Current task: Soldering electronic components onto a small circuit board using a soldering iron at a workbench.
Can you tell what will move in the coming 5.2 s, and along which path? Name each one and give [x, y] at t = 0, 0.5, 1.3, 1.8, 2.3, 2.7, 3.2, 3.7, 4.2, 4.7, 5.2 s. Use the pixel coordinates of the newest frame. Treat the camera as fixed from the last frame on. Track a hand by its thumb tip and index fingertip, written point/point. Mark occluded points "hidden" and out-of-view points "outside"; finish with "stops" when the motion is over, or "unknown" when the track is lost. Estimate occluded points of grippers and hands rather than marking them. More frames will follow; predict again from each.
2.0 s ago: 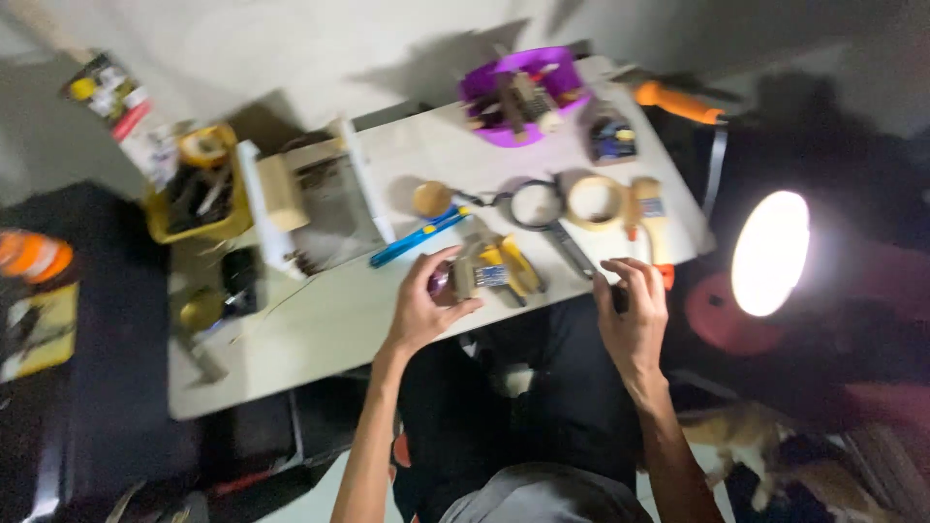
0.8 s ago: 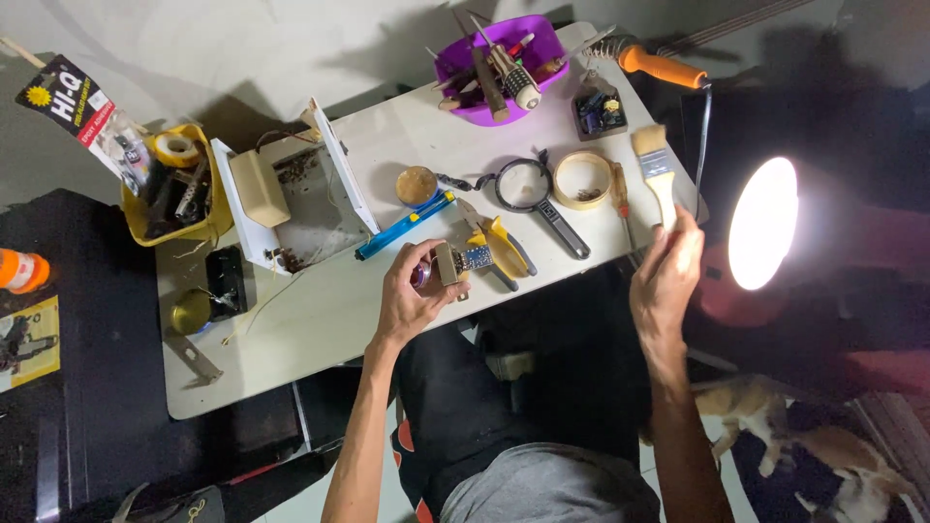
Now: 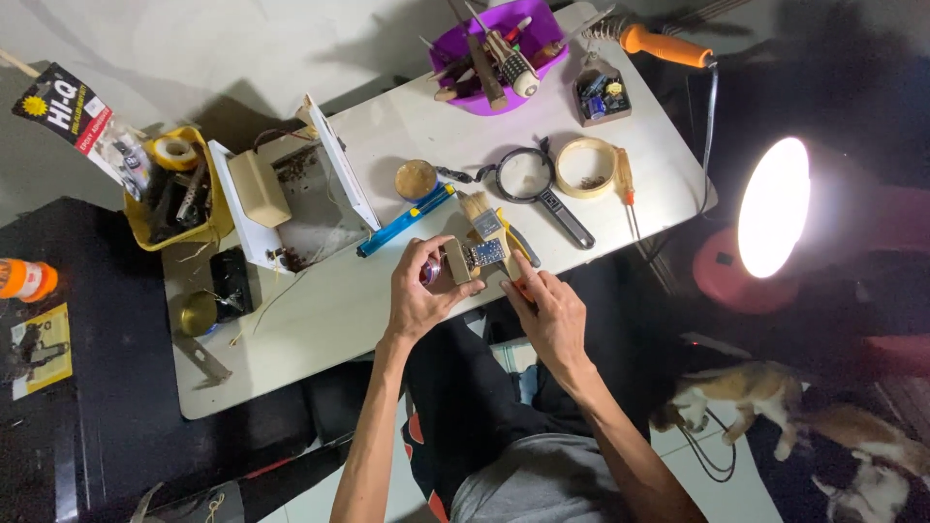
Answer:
orange soldering iron: [650, 44] [650, 44] [650, 44] [650, 44] [650, 44] [650, 44] [650, 44] [650, 44] [646, 46] [655, 88] [615, 209]
small red solder wire spool: [432, 269] [436, 271] [436, 273] [442, 271] [442, 268] [441, 268] [419, 267] [412, 276] [402, 334] hidden hidden
left hand: [482, 283]/[449, 238] [487, 286]/[454, 237] [487, 289]/[455, 241] [490, 289]/[461, 240] [494, 293]/[466, 234] [491, 291]/[465, 237] [446, 259]/[441, 252] [428, 262]/[438, 269] [447, 338]/[447, 311] unknown
right hand: [508, 287]/[516, 253] [507, 288]/[516, 252] [524, 281]/[530, 257] [523, 282]/[533, 256] [524, 282]/[533, 256] [525, 286]/[538, 256] [562, 249]/[567, 236] [641, 158]/[659, 138] [665, 54]/[657, 72] [659, 105]/[677, 78] [604, 223]/[638, 219]

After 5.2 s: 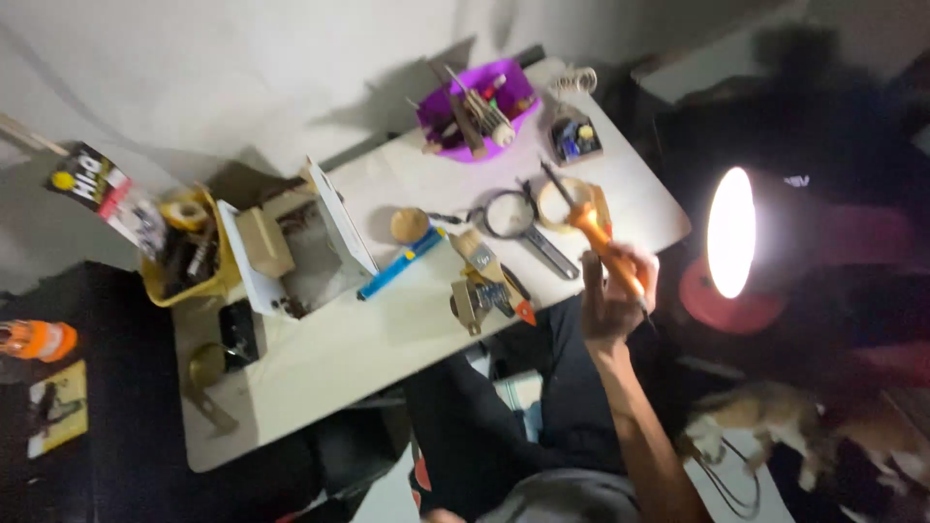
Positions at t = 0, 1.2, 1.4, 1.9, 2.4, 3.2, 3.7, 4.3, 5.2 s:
orange soldering iron: [596, 237] [592, 328] [585, 331] [566, 331] [566, 332] [558, 330] stops
right hand: [587, 251]/[618, 245] [592, 330]/[594, 318] [579, 335]/[583, 321] [566, 338]/[571, 324] [561, 340]/[566, 326] [557, 336]/[561, 326] [554, 338]/[560, 326] [545, 347]/[551, 334] [550, 338]/[557, 327]

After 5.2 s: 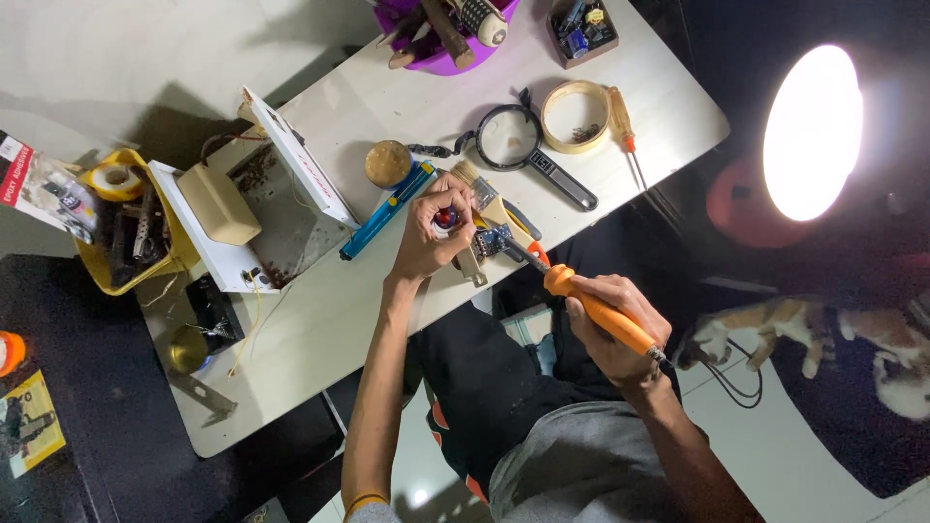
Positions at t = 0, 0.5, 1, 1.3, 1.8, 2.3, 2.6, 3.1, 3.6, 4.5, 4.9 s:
right hand: [571, 296]/[578, 282] [586, 280]/[586, 267] [575, 286]/[577, 274] [577, 287]/[579, 275] [577, 285]/[579, 274] [575, 288]/[579, 274] [575, 288]/[579, 276] [574, 290]/[578, 277] [567, 291]/[571, 277] [569, 289]/[575, 277] [563, 308]/[567, 292]

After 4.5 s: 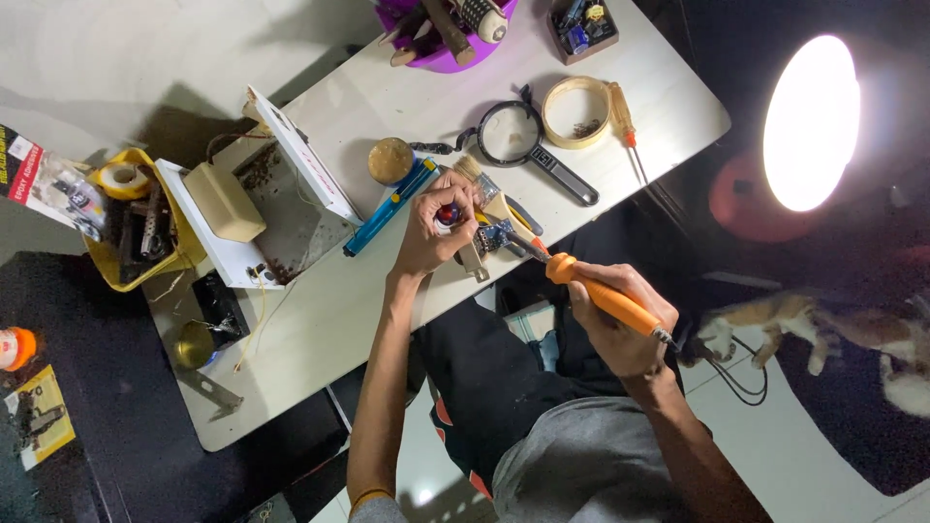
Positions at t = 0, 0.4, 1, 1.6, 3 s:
small red solder wire spool: [449, 215] [450, 215] [450, 215] [448, 215] [398, 257]
left hand: [480, 223]/[475, 223] [480, 223]/[475, 223] [482, 223]/[475, 223] [482, 224]/[476, 224] [416, 247]/[409, 250]
right hand: [570, 282]/[575, 270] [564, 301]/[568, 286] [575, 277]/[580, 268] [559, 303]/[560, 286] [566, 298]/[572, 280]

